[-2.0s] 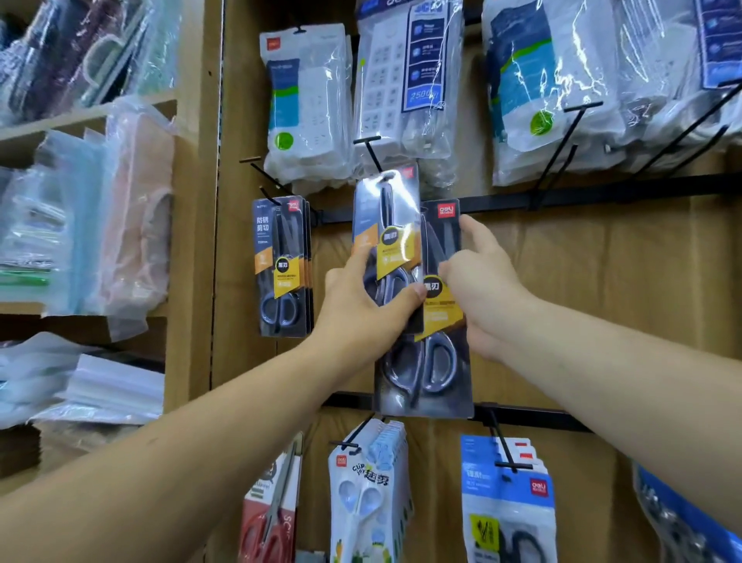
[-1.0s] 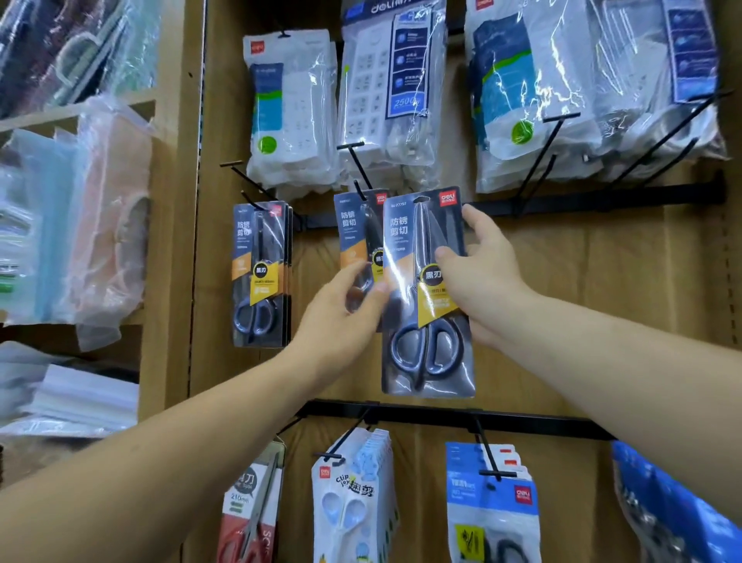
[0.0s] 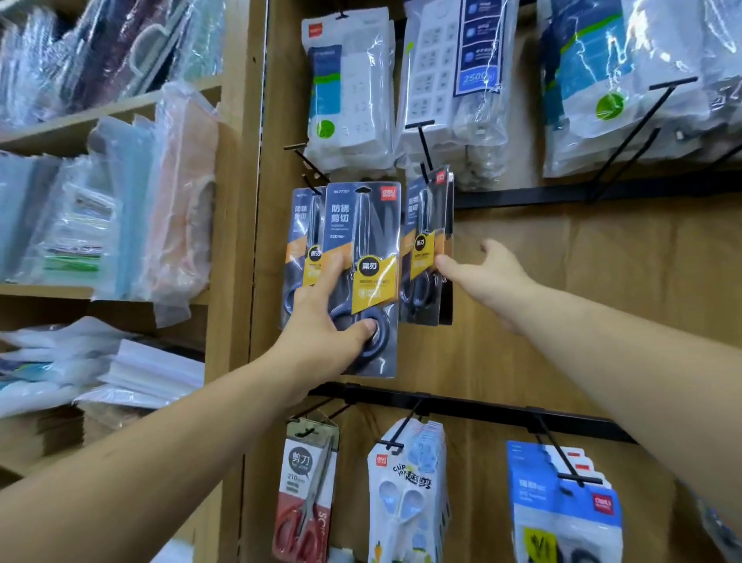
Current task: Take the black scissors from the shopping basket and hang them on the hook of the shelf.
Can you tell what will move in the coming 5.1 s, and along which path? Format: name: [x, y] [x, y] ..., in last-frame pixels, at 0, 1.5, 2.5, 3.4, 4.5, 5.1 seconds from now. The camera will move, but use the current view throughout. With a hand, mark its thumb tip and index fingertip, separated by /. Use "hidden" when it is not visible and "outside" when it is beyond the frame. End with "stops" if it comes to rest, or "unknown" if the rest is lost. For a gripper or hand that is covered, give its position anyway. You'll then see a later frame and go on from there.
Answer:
black scissors pack: [422, 250] [374, 252] [335, 252] [310, 255] hidden hidden
black scissors pack: [361, 279] [304, 260] [289, 241] hidden hidden hidden
black scissors pack: [445, 244] hidden [355, 243] [360, 258] [299, 255] [284, 283]
left hand: [376, 323]/[352, 251] [319, 285]/[303, 236] [353, 293]/[343, 246] [318, 293]/[297, 252] [321, 281]/[298, 243] [305, 440]/[287, 390]
right hand: [436, 251]/[479, 237] [374, 260]/[382, 254] [369, 247]/[350, 250] [391, 240]/[377, 254] [347, 257]/[337, 278] [302, 440]/[313, 445]

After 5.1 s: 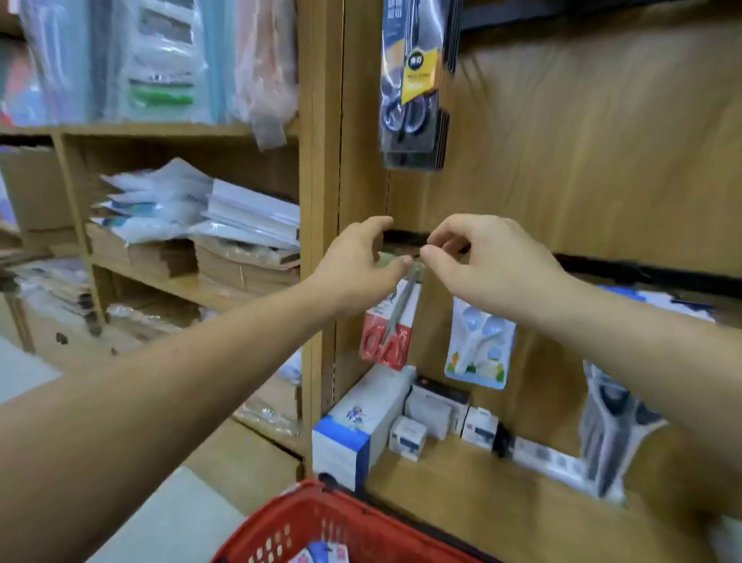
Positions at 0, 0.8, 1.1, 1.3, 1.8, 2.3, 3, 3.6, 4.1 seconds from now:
black scissors pack: hidden outside outside outside outside outside outside outside [467, 436]
black scissors pack: hidden hidden hidden hidden hidden hidden outside outside [499, 472]
left hand: [411, 256]/[389, 214] outside outside outside outside outside outside outside/[389, 549] [471, 482]/[474, 426]
right hand: [420, 245]/[427, 254] outside outside outside outside outside outside outside/[452, 549] [475, 460]/[481, 434]

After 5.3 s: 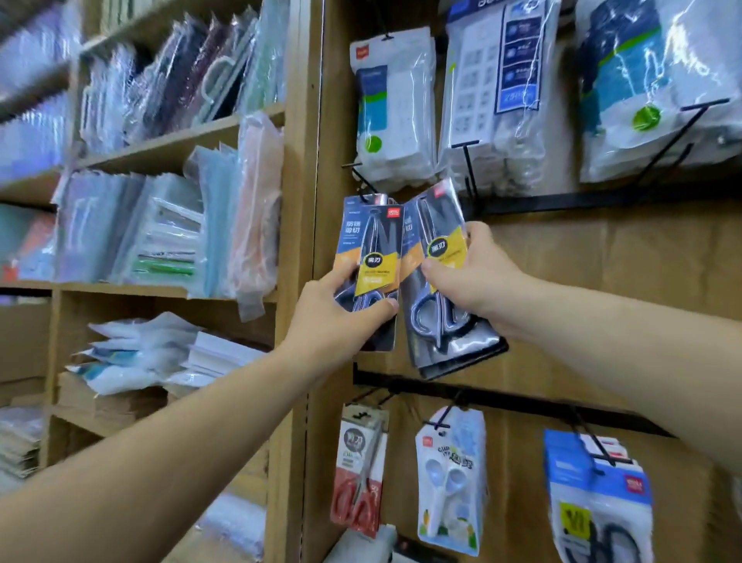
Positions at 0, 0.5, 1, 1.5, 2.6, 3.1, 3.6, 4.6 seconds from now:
black scissors pack: [373, 274] [357, 251] [368, 257] [359, 254] hidden hidden hidden hidden
black scissors pack: [445, 274] [444, 256] [443, 268] [417, 280] [356, 258] [364, 265] [357, 265] hidden
black scissors pack: hidden hidden hidden hidden [430, 274] [425, 285] [407, 290] [360, 262]
black scissors pack: hidden hidden hidden hidden [456, 234] [453, 247] [435, 259] [437, 284]
left hand: [395, 305]/[388, 267] [386, 265]/[367, 235] [378, 278]/[358, 246] [448, 309]/[420, 264] [381, 291]/[361, 245] [385, 301]/[356, 255] [450, 337]/[426, 296] [380, 303]/[348, 259]
right hand: [424, 258]/[448, 237] [429, 249]/[451, 227] [430, 258]/[449, 235] [418, 253]/[431, 246] [447, 238]/[448, 217] [446, 251]/[445, 232] [424, 256]/[434, 241] [461, 258]/[451, 255]

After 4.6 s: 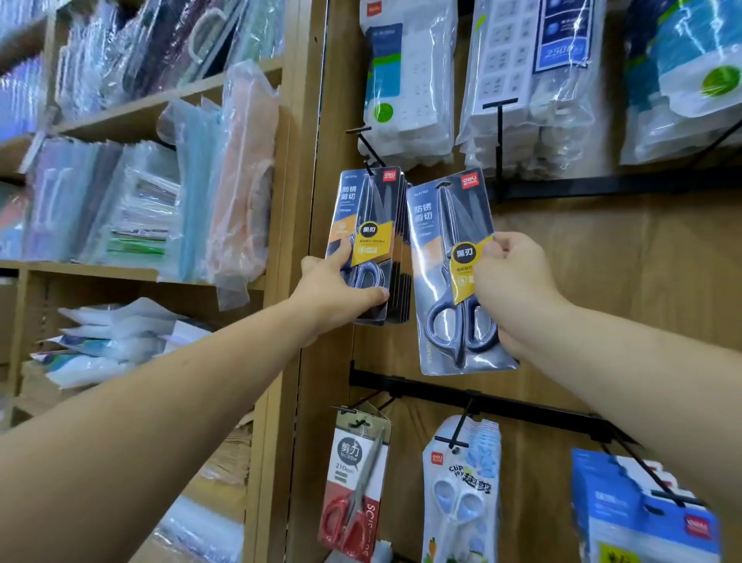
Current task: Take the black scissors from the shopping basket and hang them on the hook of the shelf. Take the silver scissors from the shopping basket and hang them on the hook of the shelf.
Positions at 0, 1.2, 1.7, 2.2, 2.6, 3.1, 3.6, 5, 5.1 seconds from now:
black scissors pack: [459, 272] [363, 241] [365, 249] stops
left hand: [387, 294]/[350, 241] [392, 279]/[360, 235] [374, 334]/[344, 288] outside outside outside outside outside outside
right hand: [491, 241]/[478, 237] [394, 232]/[384, 240] [399, 325]/[403, 311] outside outside outside outside outside outside

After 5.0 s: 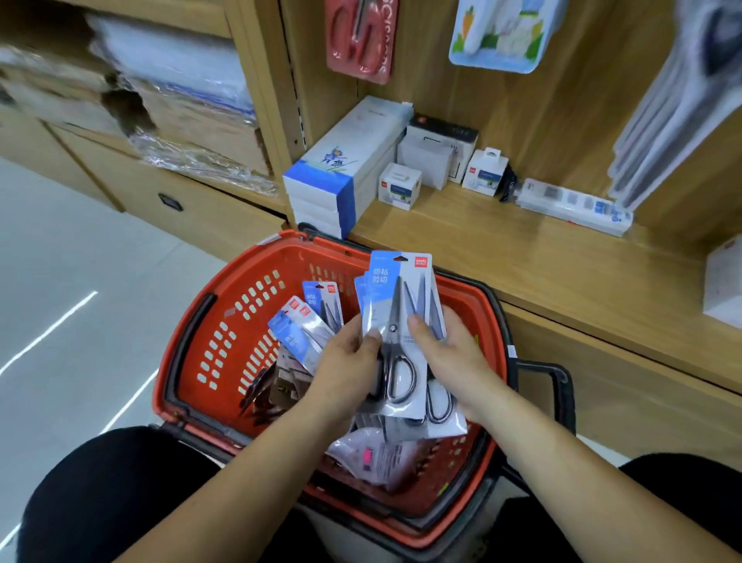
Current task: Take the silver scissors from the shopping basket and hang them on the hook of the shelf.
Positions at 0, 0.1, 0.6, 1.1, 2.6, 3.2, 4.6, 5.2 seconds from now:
silver scissors pack: [397, 334] [407, 331] [453, 267] hidden hidden hidden hidden hidden
silver scissors pack: [436, 371] [444, 373] [498, 342] hidden hidden hidden hidden hidden
left hand: [376, 328]/[390, 311] [404, 316]/[392, 291] [442, 295]/[439, 238] outside unknown
right hand: [410, 316]/[411, 303] [424, 307]/[421, 298] [487, 272]/[471, 255] outside unknown

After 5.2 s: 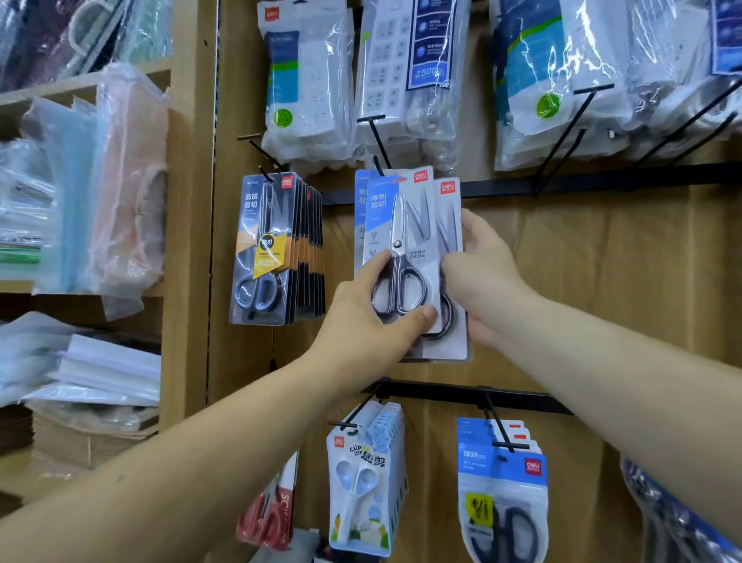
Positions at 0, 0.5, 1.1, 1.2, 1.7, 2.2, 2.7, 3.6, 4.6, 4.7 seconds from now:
silver scissors pack: [401, 251] [368, 228] [368, 226] [368, 226] hidden hidden hidden hidden hidden hidden
silver scissors pack: [448, 269] [457, 263] [427, 264] [416, 262] [390, 232] [376, 238] [365, 223] hidden hidden hidden
silver scissors pack: hidden hidden hidden hidden [440, 285] [457, 252] [415, 232] [378, 241] hidden hidden
left hand: [435, 310]/[389, 249] [388, 283]/[354, 224] [459, 315]/[421, 269] [452, 316]/[419, 277] [419, 289]/[384, 244] [399, 283]/[364, 239] [416, 273]/[393, 236] [402, 301]/[363, 240] outside outside
right hand: [441, 271]/[426, 217] [474, 259]/[459, 211] [450, 265]/[432, 212] [438, 261]/[428, 212] [455, 268]/[431, 267] [491, 244]/[472, 247] [443, 221]/[424, 216] [402, 262]/[412, 253] outside outside

